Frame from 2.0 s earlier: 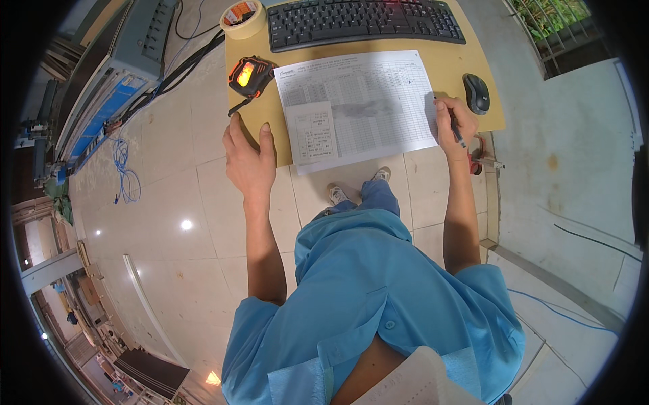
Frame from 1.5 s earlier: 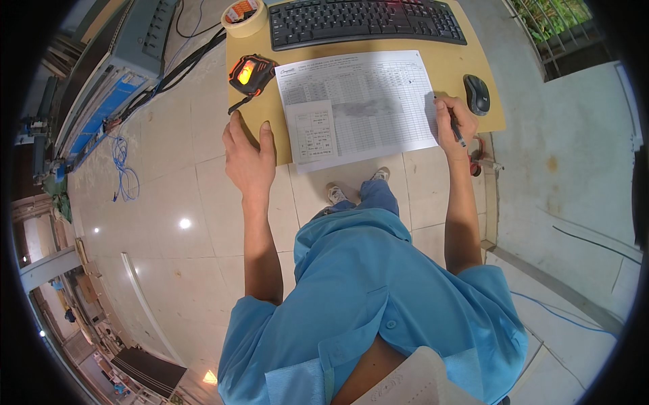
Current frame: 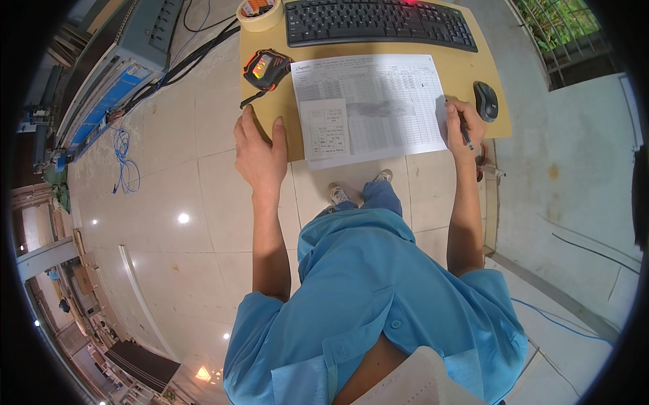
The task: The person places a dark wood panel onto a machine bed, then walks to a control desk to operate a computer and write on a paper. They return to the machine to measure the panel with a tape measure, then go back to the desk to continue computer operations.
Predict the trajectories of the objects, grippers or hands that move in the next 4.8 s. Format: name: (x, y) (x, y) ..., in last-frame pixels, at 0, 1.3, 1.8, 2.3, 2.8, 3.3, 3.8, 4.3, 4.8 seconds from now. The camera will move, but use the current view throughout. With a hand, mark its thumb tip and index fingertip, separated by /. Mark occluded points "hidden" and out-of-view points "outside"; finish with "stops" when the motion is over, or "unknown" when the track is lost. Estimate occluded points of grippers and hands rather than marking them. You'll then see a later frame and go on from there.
black pen: (462, 128) (464, 88) (454, 91) (475, 87) (372, 51) stops
black and orange digital tape measure: (266, 69) (266, 69) (266, 69) (266, 69) (266, 69) (266, 69) (266, 56) (309, 68) (295, 67)
black computer mouse: (486, 101) (486, 101) (486, 101) (486, 101) (486, 101) (485, 101) (484, 100) (478, 94) (475, 94)
left hand: (278, 122)/(247, 107) (286, 124)/(266, 101) (319, 132)/(316, 104) (320, 129)/(316, 102) (324, 130)/(317, 105) (317, 112)/(304, 81) (292, 63)/(261, 36) (319, 81)/(305, 46) (296, 78)/(267, 50)
right hand: (452, 105)/(450, 106) (442, 79)/(442, 72) (432, 90)/(434, 89) (448, 77)/(449, 74) (397, 52)/(391, 46) (464, 57)/(467, 47) (470, 101)/(495, 87) (471, 90)/(488, 73) (466, 91)/(480, 75)

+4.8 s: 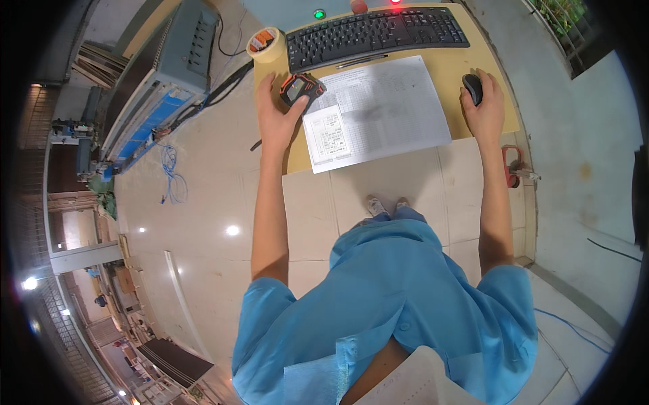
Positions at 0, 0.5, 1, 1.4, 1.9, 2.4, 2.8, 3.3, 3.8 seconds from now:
left hand: (303, 99)/(275, 78) (276, 123)/(257, 117) (291, 114)/(265, 100) (310, 109)/(277, 90) stops
right hand: (467, 89)/(478, 70) (464, 89)/(475, 70) (463, 88)/(475, 69) (463, 90)/(476, 71) (459, 93)/(464, 70) (456, 98)/(454, 79) stops

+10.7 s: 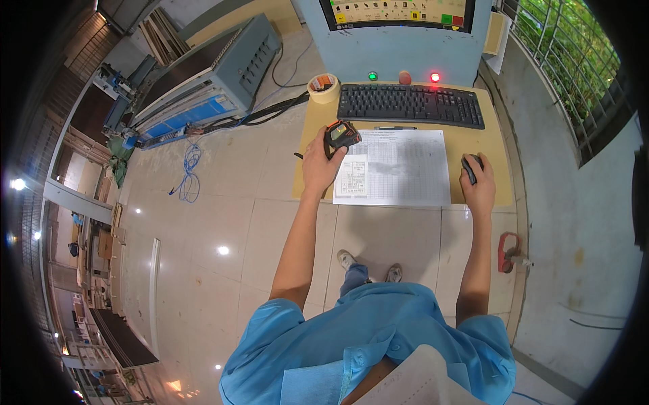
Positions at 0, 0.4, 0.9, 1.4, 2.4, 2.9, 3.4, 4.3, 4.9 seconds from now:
right hand: (466, 172)/(468, 155) (467, 171)/(469, 155) (467, 170)/(476, 150) (468, 170)/(473, 151) (469, 170)/(473, 154) (469, 171)/(474, 154) (476, 163)/(483, 146) (479, 110)/(470, 97) (499, 130)/(498, 118)

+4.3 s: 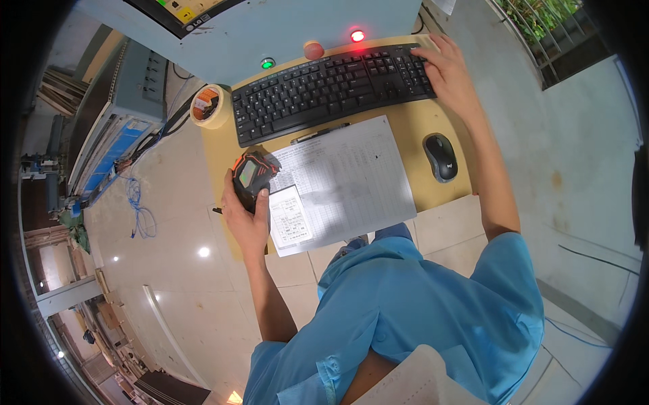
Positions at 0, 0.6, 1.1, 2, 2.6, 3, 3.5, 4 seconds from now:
black computer mouse: (440, 157) (440, 157) (437, 151) (437, 149) stops
right hand: (429, 67)/(413, 52) (463, 96)/(459, 78) (426, 148)/(446, 119) stops

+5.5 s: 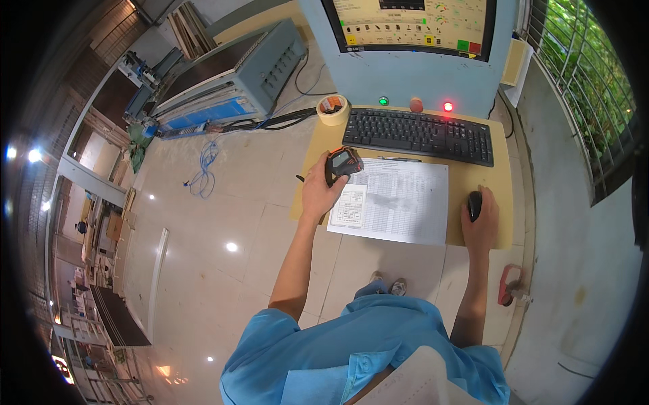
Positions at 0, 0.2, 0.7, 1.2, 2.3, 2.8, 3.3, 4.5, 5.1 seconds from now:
right hand: (468, 207)/(483, 187) (469, 206)/(483, 186) (477, 195)/(487, 177) (474, 157)/(469, 148) (474, 165)/(468, 152) (474, 164)/(468, 153) (465, 141)/(458, 129) (456, 133)/(448, 123) (483, 158)/(476, 146)

